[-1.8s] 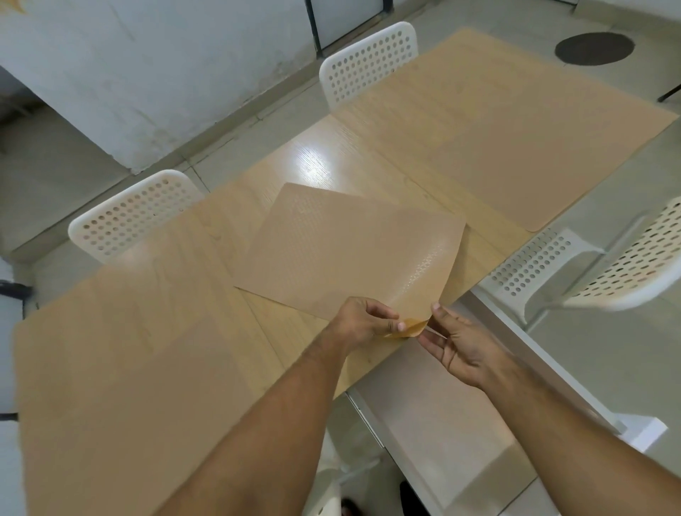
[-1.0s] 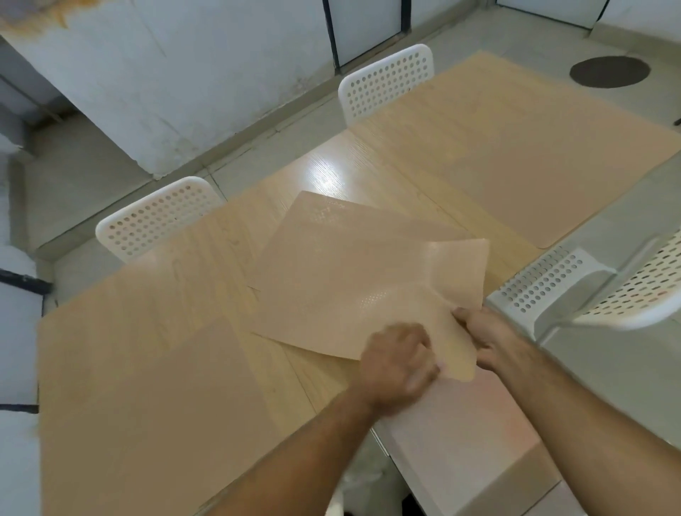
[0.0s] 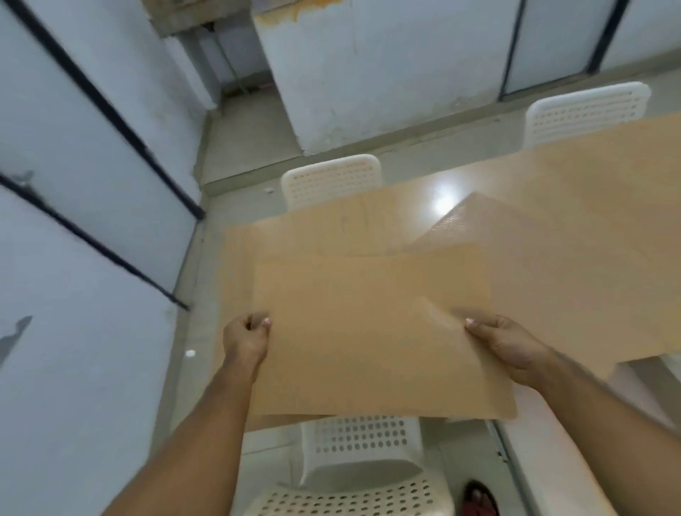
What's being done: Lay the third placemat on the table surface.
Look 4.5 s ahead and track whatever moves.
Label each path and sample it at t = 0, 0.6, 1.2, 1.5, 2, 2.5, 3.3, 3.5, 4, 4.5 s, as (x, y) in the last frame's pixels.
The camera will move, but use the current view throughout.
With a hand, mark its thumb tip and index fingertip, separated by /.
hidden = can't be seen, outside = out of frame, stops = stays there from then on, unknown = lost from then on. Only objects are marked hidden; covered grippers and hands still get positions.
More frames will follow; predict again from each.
tan placemat: (375, 334) (94, 383) (88, 270) (118, 211) (215, 151) (293, 140) (275, 203) (275, 222) (285, 240) (289, 238)
left hand: (269, 320)/(261, 318) outside outside (35, 214)/(37, 211) (178, 129)/(180, 128) (287, 94)/(292, 94) (337, 169)/(353, 174) (341, 195)/(352, 200) (353, 225)/(365, 231) (334, 227)/(360, 236)
right hand: (466, 322)/(453, 323) (171, 344)/(167, 347) (142, 238)/(146, 241) (162, 190)/(168, 193) (235, 148)/(237, 151) (301, 163)/(298, 166) (220, 231)/(222, 238) (220, 244)/(223, 246) (225, 253)/(221, 267) (249, 248)/(230, 267)

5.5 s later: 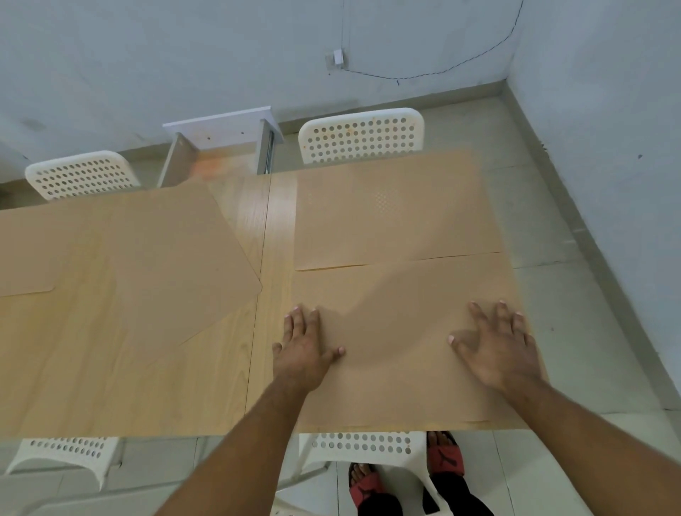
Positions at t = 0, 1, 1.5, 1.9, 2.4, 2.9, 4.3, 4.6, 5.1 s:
left hand: (343, 346)/(312, 306) (373, 330)/(349, 300) (452, 322)/(446, 301) (456, 333)/(447, 314) (368, 348)/(347, 322) (368, 348)/(345, 320) (347, 315)/(339, 292) stops
right hand: (452, 334)/(474, 300) (462, 318)/(480, 290) (458, 285)/(464, 265) (478, 355)/(482, 323) (479, 355)/(483, 323) (380, 339)/(384, 305) (354, 314)/(351, 288) (368, 311)/(367, 284) (469, 292)/(483, 264)

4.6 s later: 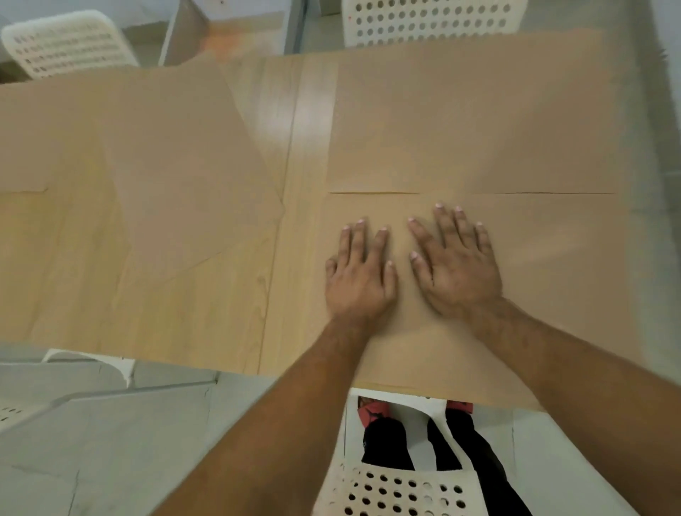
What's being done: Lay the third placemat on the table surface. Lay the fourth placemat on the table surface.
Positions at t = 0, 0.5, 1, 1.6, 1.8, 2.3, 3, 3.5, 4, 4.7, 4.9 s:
tan placemat: (189, 165) (189, 165) (189, 165) (189, 165) (189, 165) (189, 165) (177, 166) (174, 159) (169, 164) (162, 221) (144, 220)
left hand: (389, 264)/(379, 229) (393, 262)/(381, 224) (398, 266)/(381, 229) (136, 388)/(136, 347) (69, 385)/(72, 347) (133, 292)/(137, 255) (179, 254)/(179, 224) (177, 245)/(179, 217) (153, 264)/(169, 255) (48, 160)/(44, 175) (21, 174)/(30, 185)
right hand: (417, 255)/(419, 220) (561, 245)/(588, 207) (480, 295)/(489, 244) (155, 319)/(186, 321) (140, 316)/(165, 312) (190, 256)/(207, 270) (213, 249)/(205, 255) (195, 237)/(195, 241) (184, 222)/(185, 218) (158, 241)/(159, 243) (139, 231)/(150, 233)

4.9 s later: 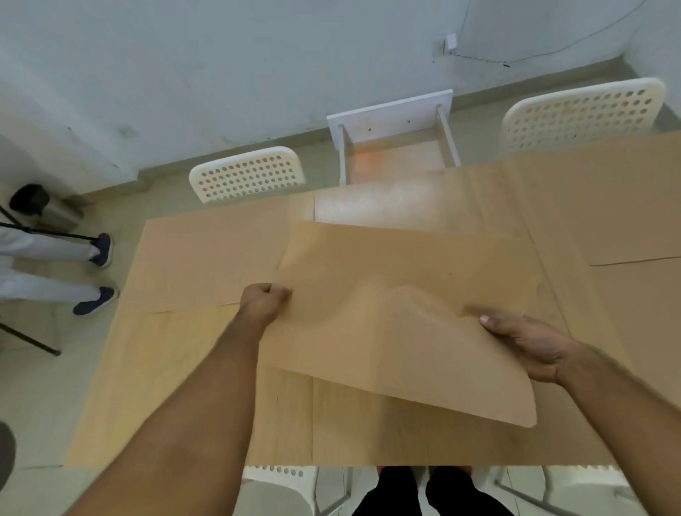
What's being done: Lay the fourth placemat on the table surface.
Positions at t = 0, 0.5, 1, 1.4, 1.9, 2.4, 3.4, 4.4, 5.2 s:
tan placemat: (402, 314) (288, 346) (113, 489) (74, 502) (148, 409) (173, 387) (173, 385) (171, 384) (169, 381)
left hand: (290, 285)/(283, 294) (152, 383)/(137, 381) outside outside (19, 419)/(24, 420) (80, 386)/(85, 384) (115, 399)/(97, 378) (126, 398)/(106, 369) (177, 376)/(179, 349)
right hand: (481, 322)/(463, 324) (369, 312)/(372, 311) (191, 429)/(200, 417) (147, 462)/(167, 441) (204, 382)/(235, 371) (235, 364)/(261, 355) (207, 391)/(238, 353) (195, 392)/(239, 348) (211, 350)/(240, 319)

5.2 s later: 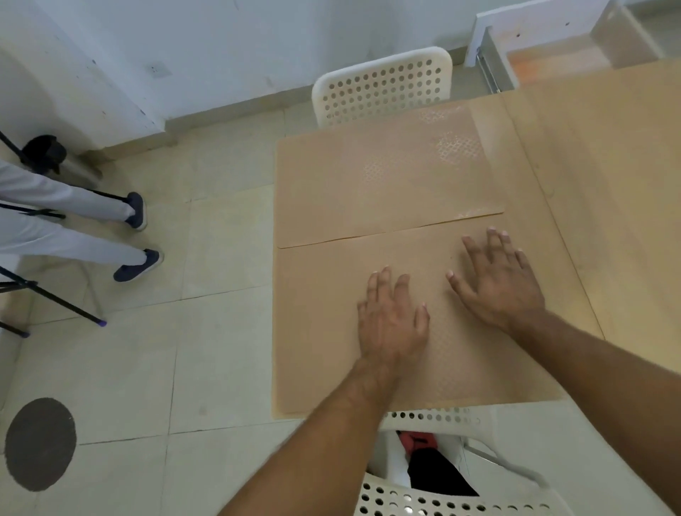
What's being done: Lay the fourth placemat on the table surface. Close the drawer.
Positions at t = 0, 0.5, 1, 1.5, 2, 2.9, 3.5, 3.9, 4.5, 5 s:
left hand: (420, 302)/(402, 274) (453, 307)/(435, 279) (422, 350)/(411, 315) (340, 344)/(328, 312) (338, 342)/(323, 311) (332, 297)/(323, 277) (332, 293)/(326, 268) (333, 292)/(326, 268) (295, 346)/(275, 309) outside
right hand: (451, 272)/(471, 236) (465, 297)/(474, 266) (469, 326)/(478, 291) (464, 324)/(477, 288) (336, 297)/(345, 265) (340, 295)/(343, 266) (440, 255)/(462, 227) (449, 272)/(469, 239) (320, 334)/(339, 277) outside/(4, 272)

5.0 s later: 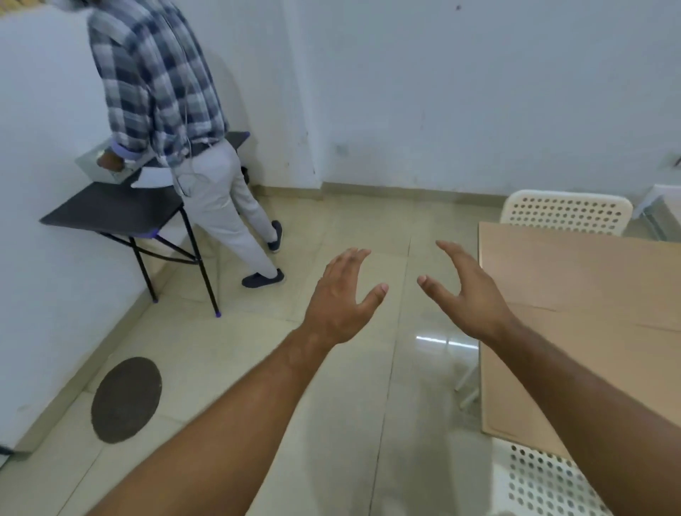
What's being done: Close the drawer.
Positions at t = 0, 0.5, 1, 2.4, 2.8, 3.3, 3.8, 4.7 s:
white drawer: (666, 213) (666, 213) (666, 213) (666, 213) (666, 213) (666, 213) outside outside
left hand: (384, 283)/(367, 249) (384, 120)/(374, 86) (423, 5)/outside (639, 18)/(653, 8) outside outside outside outside
right hand: (421, 276)/(438, 240) (410, 121)/(431, 91) (448, 5)/outside (655, 24)/outside outside outside outside outside

